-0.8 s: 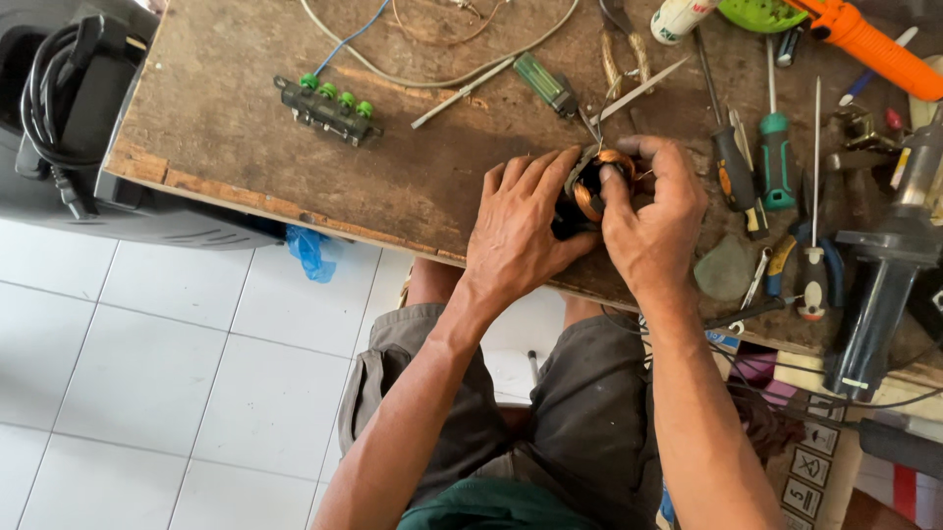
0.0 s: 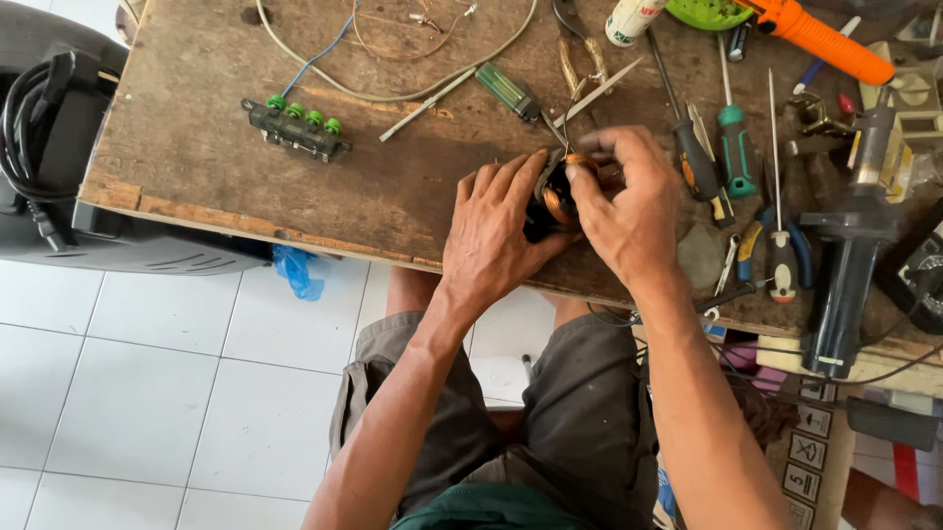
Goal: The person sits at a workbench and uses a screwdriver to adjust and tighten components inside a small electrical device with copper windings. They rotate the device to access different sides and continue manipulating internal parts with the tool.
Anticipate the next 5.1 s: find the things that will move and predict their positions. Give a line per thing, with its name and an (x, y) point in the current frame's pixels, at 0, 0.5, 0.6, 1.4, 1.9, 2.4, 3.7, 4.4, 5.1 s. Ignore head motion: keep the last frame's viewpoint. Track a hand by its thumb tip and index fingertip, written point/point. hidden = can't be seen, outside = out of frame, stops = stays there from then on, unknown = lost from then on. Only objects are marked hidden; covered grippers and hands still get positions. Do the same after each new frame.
motor stator with copper windings: (563, 191) (558, 194) (556, 194) (564, 189) (555, 183) (555, 180) (557, 174) stops
left hand: (571, 243)/(542, 154) (571, 244)/(545, 154) (571, 231)/(544, 152) (584, 232)/(540, 152) (577, 219)/(534, 153) (584, 235)/(531, 154) (585, 225)/(527, 147) stops
right hand: (570, 163)/(584, 145) (570, 168)/(583, 162) (569, 164)/(586, 155) (627, 120)/(635, 126) (595, 184)/(608, 192) (594, 179)/(604, 177) stops

